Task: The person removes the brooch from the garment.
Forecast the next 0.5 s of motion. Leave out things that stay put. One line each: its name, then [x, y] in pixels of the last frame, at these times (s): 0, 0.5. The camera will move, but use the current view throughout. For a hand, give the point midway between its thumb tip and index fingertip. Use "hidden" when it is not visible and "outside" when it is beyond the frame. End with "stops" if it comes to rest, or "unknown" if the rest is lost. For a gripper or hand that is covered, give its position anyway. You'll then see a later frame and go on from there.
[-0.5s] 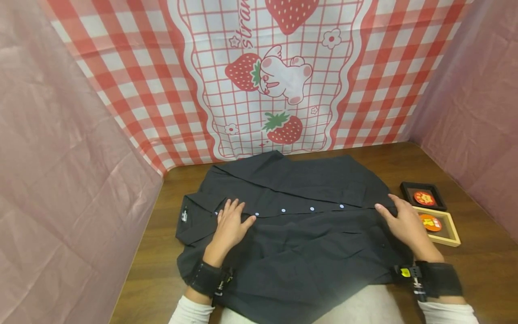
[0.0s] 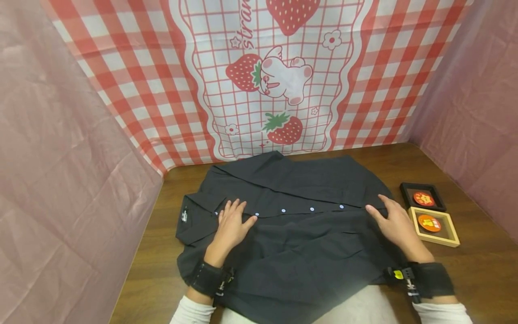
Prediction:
right hand: [377, 200] [365, 202]

